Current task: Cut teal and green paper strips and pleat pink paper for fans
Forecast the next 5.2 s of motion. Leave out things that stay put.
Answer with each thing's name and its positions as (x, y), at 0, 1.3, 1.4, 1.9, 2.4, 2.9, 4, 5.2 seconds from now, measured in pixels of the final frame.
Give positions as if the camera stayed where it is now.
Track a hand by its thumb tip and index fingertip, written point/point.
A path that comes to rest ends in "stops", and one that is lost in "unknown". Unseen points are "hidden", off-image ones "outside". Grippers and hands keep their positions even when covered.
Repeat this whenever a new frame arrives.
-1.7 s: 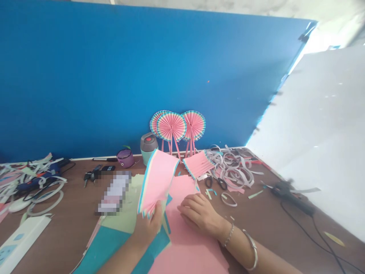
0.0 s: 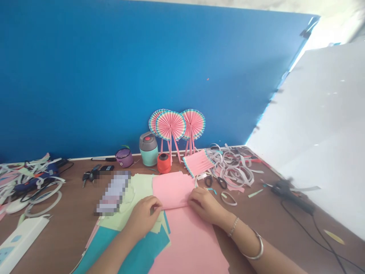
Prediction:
left hand: (159, 207)/(161, 212) (156, 208)/(159, 212) (156, 208)/(159, 212) (156, 208)/(159, 212) (155, 208)/(159, 213) (154, 210)/(168, 204) (145, 206)/(153, 213) (166, 211)/(171, 204)
right hand: (191, 201)/(190, 206) (189, 199)/(190, 199) (189, 199)/(189, 199) (188, 199)/(195, 204) (187, 198)/(196, 203) (188, 199)/(190, 197) (192, 201)/(188, 204) (189, 206)/(186, 209)

